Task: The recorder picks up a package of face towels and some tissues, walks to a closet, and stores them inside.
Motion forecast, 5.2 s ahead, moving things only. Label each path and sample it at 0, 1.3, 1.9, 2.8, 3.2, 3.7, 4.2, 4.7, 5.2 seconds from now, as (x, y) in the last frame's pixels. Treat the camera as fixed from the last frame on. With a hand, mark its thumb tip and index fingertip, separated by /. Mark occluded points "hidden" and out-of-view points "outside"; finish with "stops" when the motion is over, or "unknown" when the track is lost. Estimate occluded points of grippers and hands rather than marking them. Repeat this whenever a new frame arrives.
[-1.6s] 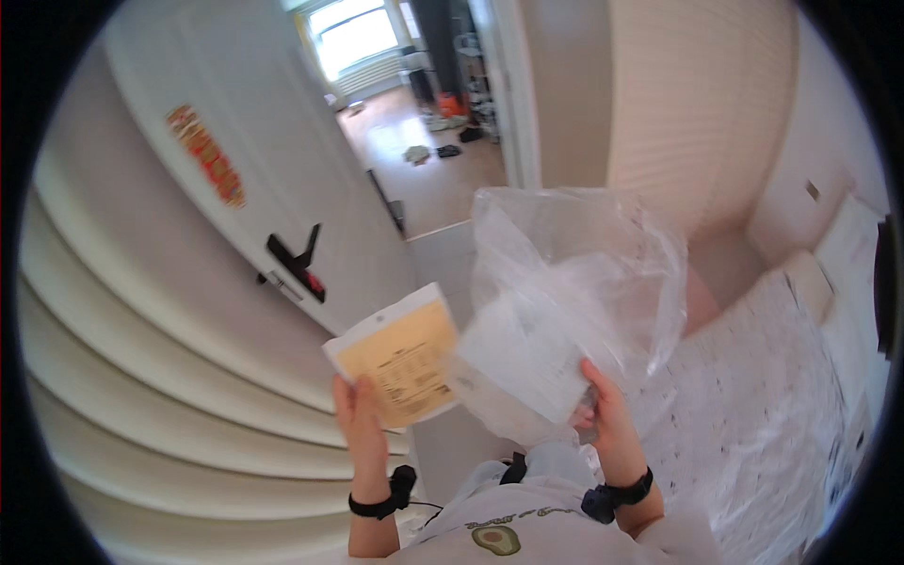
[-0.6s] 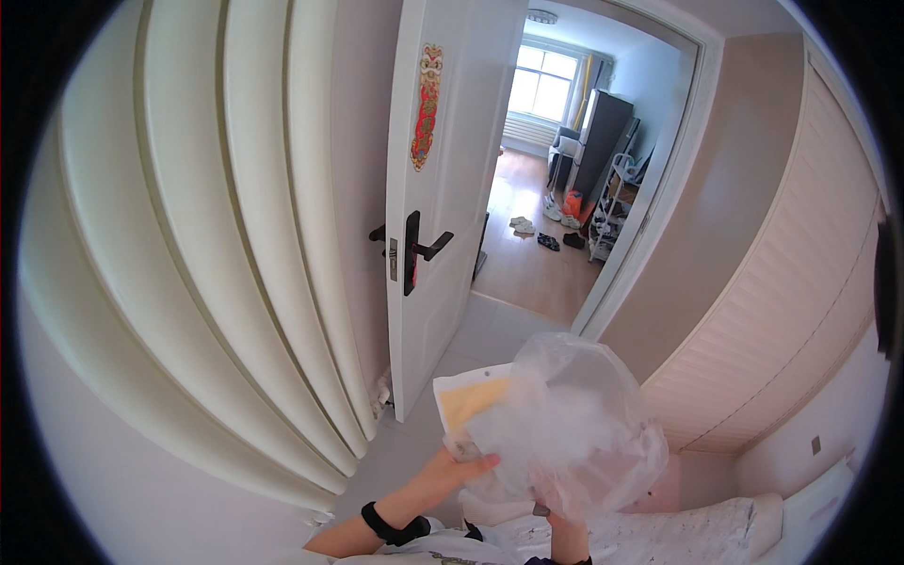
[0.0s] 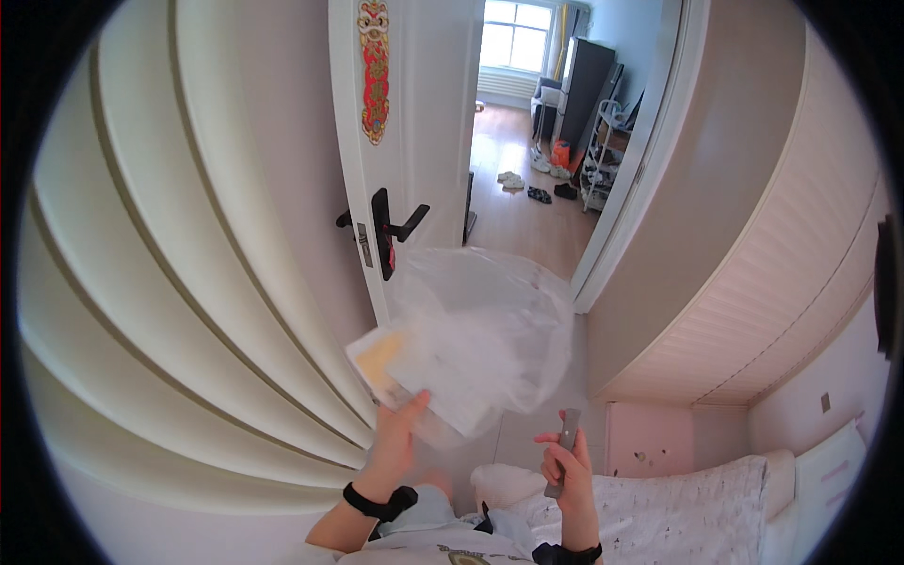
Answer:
yellow and white flat package: (384, 360) (556, 247) (676, 271) (682, 218) (677, 223) (677, 305) (700, 330) (718, 352) (722, 341)
clear plastic bag of white tissues: (473, 346) (593, 268) (704, 291) (678, 232) (676, 240) (689, 347) (714, 362) (734, 374) (738, 360)
flat gray strip: (562, 449) (630, 271) (687, 280) hidden hidden hidden hidden (722, 381) (724, 367)
cream slatted sliding closet door: (763, 290) (763, 290) (763, 290) (764, 234) (756, 219) (775, 272) (798, 293) (813, 301) (816, 289)
left hand: (428, 392)/(424, 373) (568, 271)/(565, 267) (680, 291)/(681, 295) (676, 224)/(669, 219) (683, 236)/(674, 231) (685, 325)/(674, 312) unknown
right hand: (556, 443)/(561, 414) (641, 263)/(633, 259) (693, 287)/(704, 271) (731, 245)/(741, 235) (721, 249)/(731, 238) (722, 312)/(731, 300) (753, 328)/(759, 316) (763, 335)/(775, 321) (757, 322)/(767, 309)

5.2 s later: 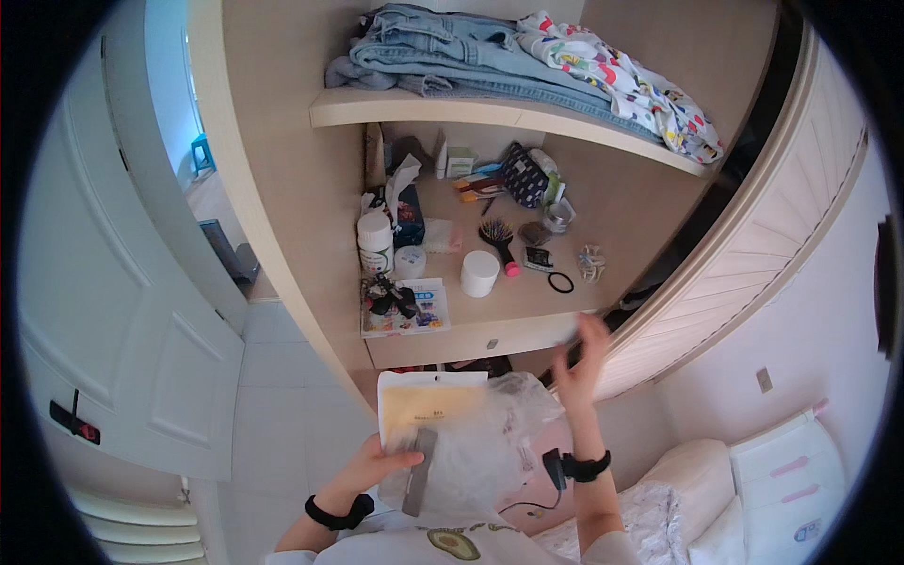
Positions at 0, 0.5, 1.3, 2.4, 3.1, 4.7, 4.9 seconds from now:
yellow and white flat package: (427, 410) (369, 428) (317, 428) (450, 268) (475, 279) (477, 299) (477, 299)
clear plastic bag of white tissues: (483, 449) (442, 466) (391, 455) (481, 233) (495, 243) (488, 252) (488, 252)
flat gray strip: (420, 472) hidden hidden (509, 268) (510, 270) (502, 287) (502, 287)
cream slatted sliding closet door: (756, 240) (752, 219) (752, 219) (752, 219) (752, 219) (755, 256) (757, 277)
small white round jar: (479, 273) (469, 243) hidden (423, 185) stops
left hand: (419, 454)/(423, 430) (347, 466)/(344, 422) (328, 455)/(322, 417) (496, 253)/(489, 251) (524, 280)/(535, 297) (362, 321)/(344, 302) (359, 331)/(342, 311)
right hand: (570, 341)/(599, 308) (463, 244)/(471, 191) (447, 186)/(445, 160) (546, 269)/(551, 248) (552, 267)/(558, 245) (671, 300)/(695, 294) (666, 309)/(692, 301)

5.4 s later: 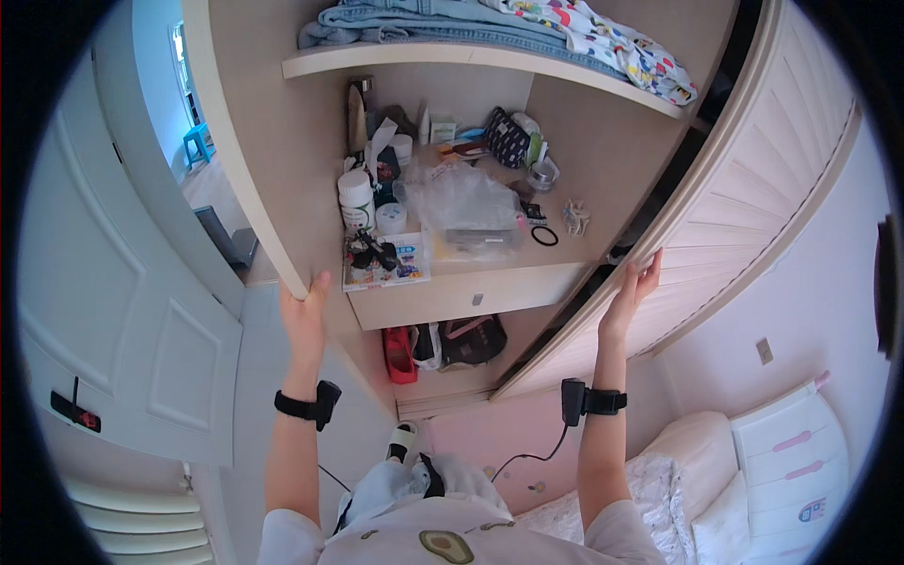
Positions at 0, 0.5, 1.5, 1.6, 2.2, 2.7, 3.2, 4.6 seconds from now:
cream slatted sliding closet door: (727, 219) (696, 242) (426, 441) (396, 419) hidden hidden hidden hidden
left hand: (323, 270)/(311, 254) (323, 279)/(309, 264) outside/(170, 564) outside outside unknown
right hand: (632, 261)/(659, 248) (582, 292)/(609, 264) (360, 406)/(386, 385) (358, 411)/(376, 391) (284, 435)/(291, 428) (211, 407)/(215, 411) (169, 511)/(171, 511) unknown

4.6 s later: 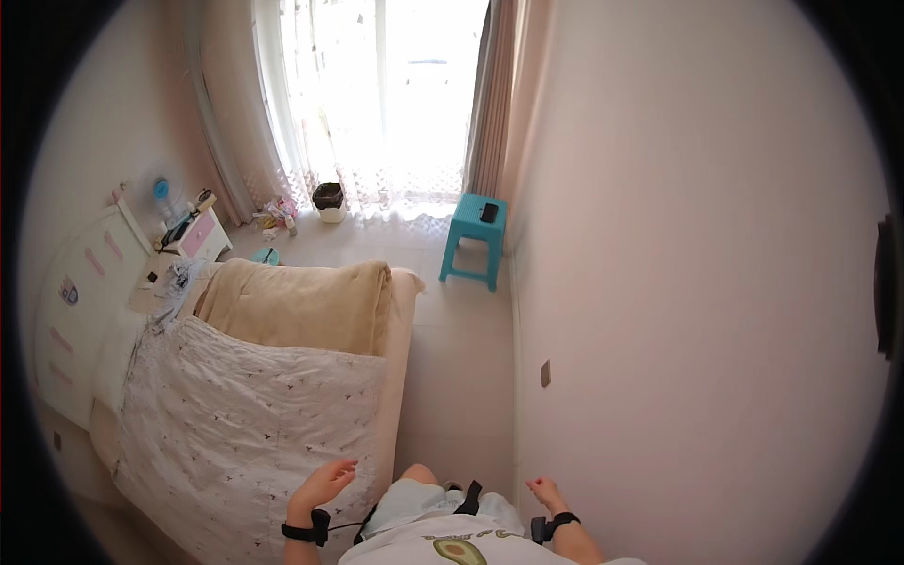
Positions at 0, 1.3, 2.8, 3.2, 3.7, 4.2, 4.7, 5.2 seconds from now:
sheer white curtain panel: (318, 113) (318, 113) (318, 113) (318, 113) (318, 113) (318, 113) (303, 91) (263, 92)
sheer white curtain panel: (417, 113) (417, 113) (417, 113) (417, 113) (417, 113) (318, 59) (346, 67) (333, 63)
left hand: (350, 472)/(351, 461) (399, 172)/(399, 175) (357, 126)/(354, 129) (347, 112)/(344, 115) (298, 137)/(295, 143) (292, 88)/(293, 88) (317, 77)/(318, 77) (278, 84)/(278, 84)
right hand: (526, 481)/(530, 485) (519, 255)/(519, 257) (431, 142)/(430, 144) (412, 133)/(411, 135) (342, 100)/(340, 101) (315, 84)/(313, 82) (350, 81)/(350, 77) (328, 85)/(331, 85)

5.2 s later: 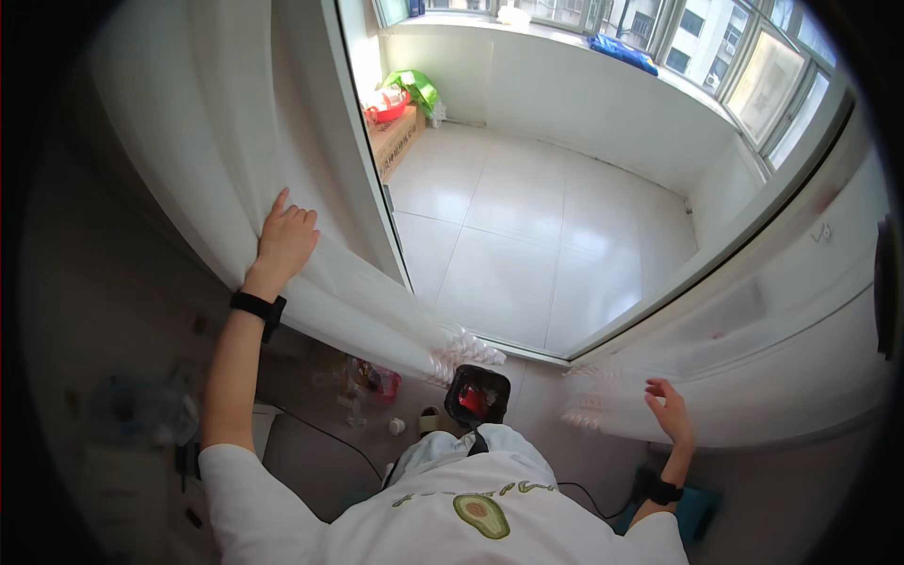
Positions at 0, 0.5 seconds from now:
sheer white curtain panel: (254, 184) (188, 169)
sheer white curtain panel: (756, 346) (624, 302)
left hand: (313, 227)/(309, 217) (236, 148)/(240, 137)
right hand: (650, 390)/(653, 376) (307, 205)/(301, 201)

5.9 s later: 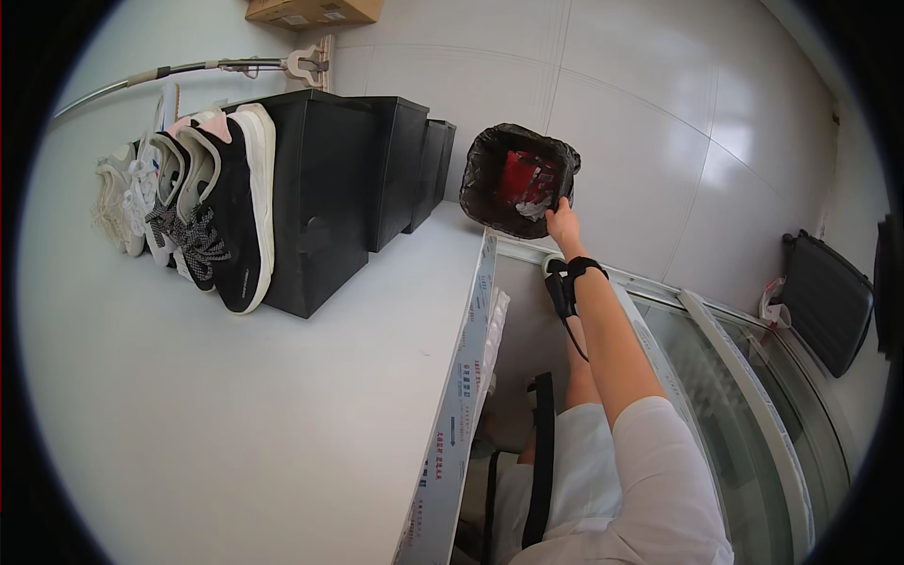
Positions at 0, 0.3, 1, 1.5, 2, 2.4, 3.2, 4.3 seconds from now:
trash bin with black liner: (518, 181) (495, 156) (495, 191) (495, 191) (495, 191) (495, 191) (495, 191) hidden
right hand: (548, 207)/(559, 201) (517, 195)/(519, 182) (597, 333)/(592, 328) outside unknown

